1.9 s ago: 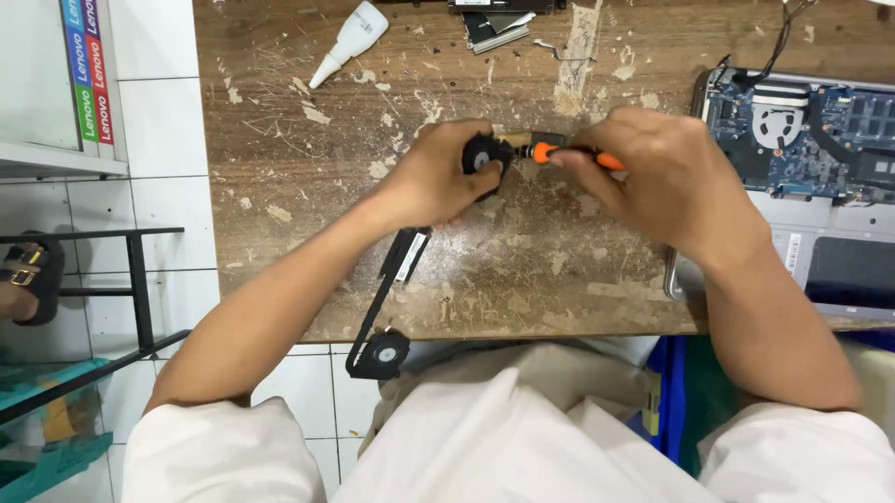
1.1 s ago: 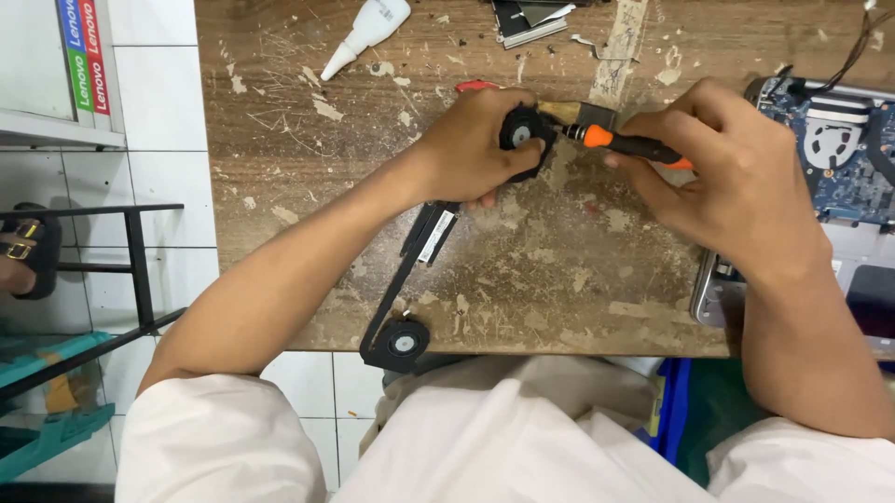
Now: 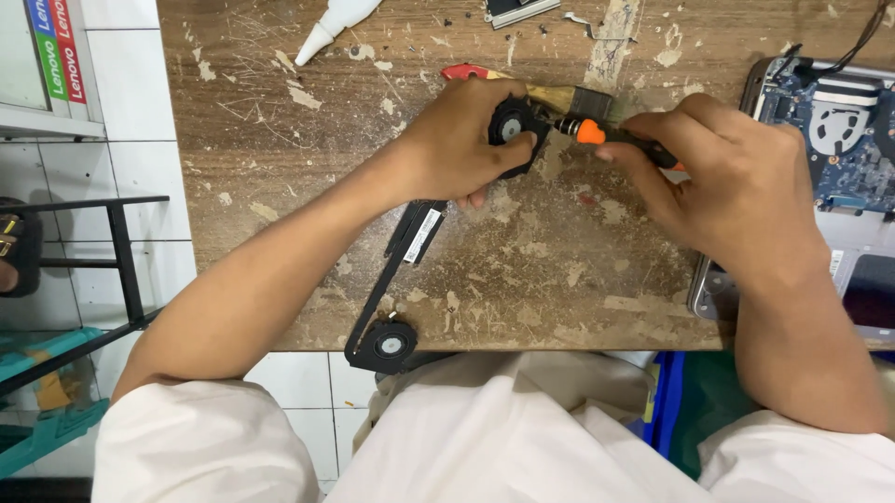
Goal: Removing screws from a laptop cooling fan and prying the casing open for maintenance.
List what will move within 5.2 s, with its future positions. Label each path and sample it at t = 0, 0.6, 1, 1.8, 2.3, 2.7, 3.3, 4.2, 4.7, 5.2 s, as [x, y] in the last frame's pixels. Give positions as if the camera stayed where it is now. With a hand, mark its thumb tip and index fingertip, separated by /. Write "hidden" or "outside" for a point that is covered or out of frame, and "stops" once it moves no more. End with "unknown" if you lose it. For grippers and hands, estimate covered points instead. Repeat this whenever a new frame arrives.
black dual cooling fan and heat pipe assembly: [424, 224] [427, 223] [428, 226] [433, 226] [422, 215] [422, 215] [422, 215] [437, 222] [448, 242] [453, 236]
orange and black screwdriver: [618, 138] [623, 139] [633, 137] [643, 83] [610, 93] [629, 87] [642, 94] [625, 147] [614, 153] [615, 172]
left hand: [532, 145]/[536, 111] [532, 145]/[536, 114] [539, 145]/[539, 143] [542, 143]/[509, 97] [525, 68]/[527, 47] [486, 34]/[479, 25] [525, 145]/[467, 100] [507, 191]/[546, 89] [515, 185]/[528, 157] [517, 198]/[509, 153]
right hand: [610, 149]/[631, 124] [606, 156]/[629, 113] [625, 140]/[643, 123] [632, 77]/[647, 68] [607, 96]/[622, 75] [624, 90]/[640, 74] [631, 92]/[652, 82] [612, 154]/[637, 125] [608, 160]/[617, 133] [613, 187]/[620, 145]

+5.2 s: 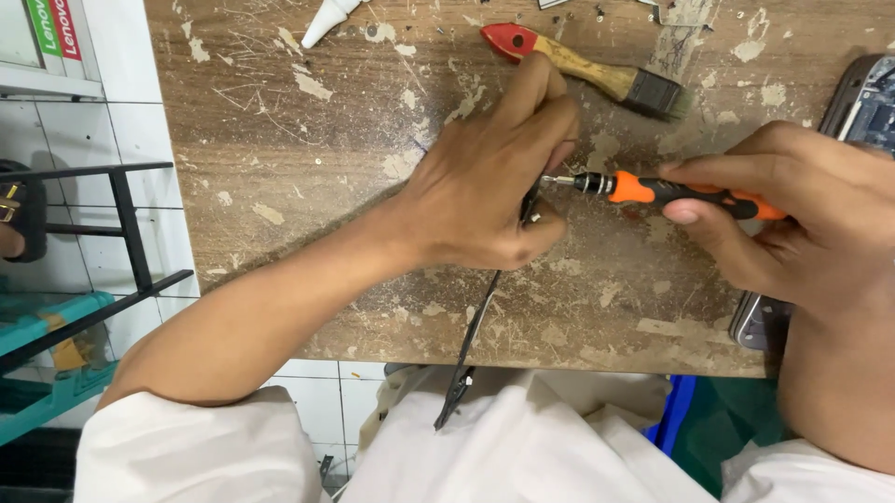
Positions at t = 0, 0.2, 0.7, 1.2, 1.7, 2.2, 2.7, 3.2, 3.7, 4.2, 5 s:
black dual cooling fan and heat pipe assembly: [484, 300] [483, 299] [461, 294] [463, 293] [465, 292] [468, 299] [481, 311] [478, 316] [481, 324] [487, 335] [475, 350]
orange and black screwdriver: [668, 193] [677, 185] [672, 188] [673, 189] [675, 187] [666, 178] [649, 188] [654, 189] [652, 189] [650, 189] [648, 182]
left hand: [548, 213]/[544, 164] [545, 219]/[551, 162] [557, 217]/[558, 171] [560, 220]/[562, 175] [566, 220]/[563, 172] [551, 210]/[559, 161] [550, 207]/[561, 163] [540, 202]/[559, 157] [538, 210]/[569, 157] [540, 210]/[563, 162] [540, 211]/[572, 144]
right hand: [664, 211]/[677, 160] [681, 212]/[693, 153] [676, 217]/[689, 153] [677, 210]/[689, 157] [677, 210]/[689, 157] [688, 165]/[667, 156] [692, 183]/[641, 174] [638, 205]/[652, 166] [666, 182]/[671, 194] [651, 192]/[655, 194] [653, 186]/[657, 191]

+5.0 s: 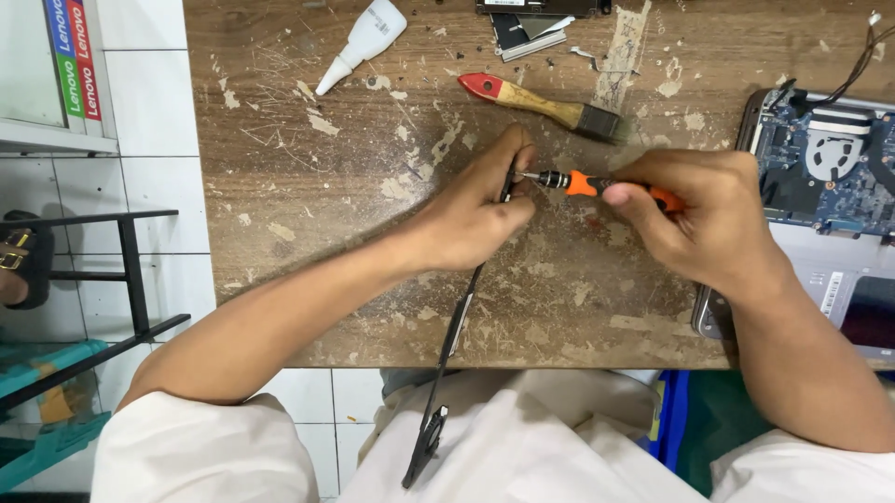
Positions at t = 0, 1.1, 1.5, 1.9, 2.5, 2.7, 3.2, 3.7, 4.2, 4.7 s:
left hand: [517, 218]/[540, 163] [525, 213]/[522, 124] [523, 217]/[530, 127] [523, 214]/[529, 129] [524, 215]/[525, 127] [524, 217]/[524, 125] [518, 220]/[532, 137] [513, 218]/[542, 170] [520, 221]/[525, 128] [524, 221]/[524, 127]
right hand: [604, 188]/[611, 196] [587, 201]/[629, 166] [588, 200]/[635, 170] [587, 213]/[619, 174] [587, 215]/[632, 166] [608, 193]/[614, 182] [598, 201]/[614, 190] [592, 211]/[625, 190] [586, 210]/[621, 176] [583, 219]/[619, 158]

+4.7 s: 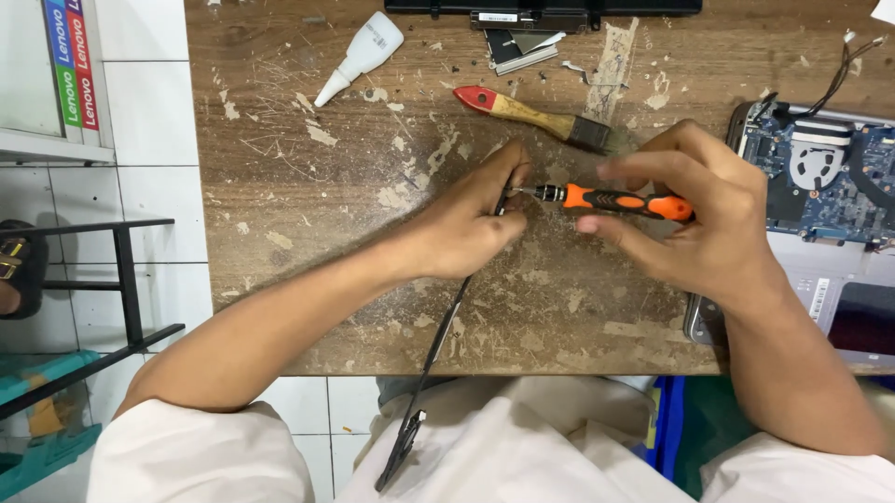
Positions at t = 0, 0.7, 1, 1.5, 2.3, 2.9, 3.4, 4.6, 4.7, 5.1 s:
left hand: [518, 229]/[517, 139] [514, 227]/[522, 137] [511, 228]/[527, 145] [508, 232]/[534, 166] [513, 233]/[523, 141] [506, 228]/[534, 169] [508, 228]/[528, 151] [503, 222]/[524, 194] stops
right hand: [576, 227]/[610, 168] [587, 216]/[600, 191] [591, 217]/[594, 188] [598, 203]/[602, 205] [581, 235]/[609, 165] [605, 198]/[606, 210] [599, 203]/[602, 202] [579, 215]/[593, 165] [601, 190]/[589, 192] [595, 199]/[586, 176]

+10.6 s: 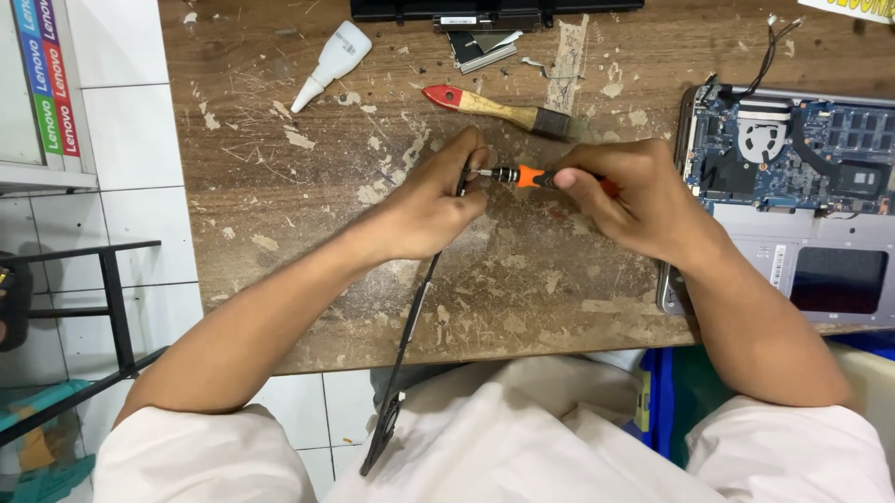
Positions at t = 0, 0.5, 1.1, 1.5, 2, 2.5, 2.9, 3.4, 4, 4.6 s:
right hand: [558, 177]/[557, 187] [555, 176]/[549, 182] [545, 190]/[550, 162] [551, 177]/[546, 177] [546, 179]/[546, 171] [541, 187]/[547, 161] [555, 176]/[547, 173] [552, 178]/[543, 178] [545, 184]/[544, 171] [538, 190]/[545, 160]

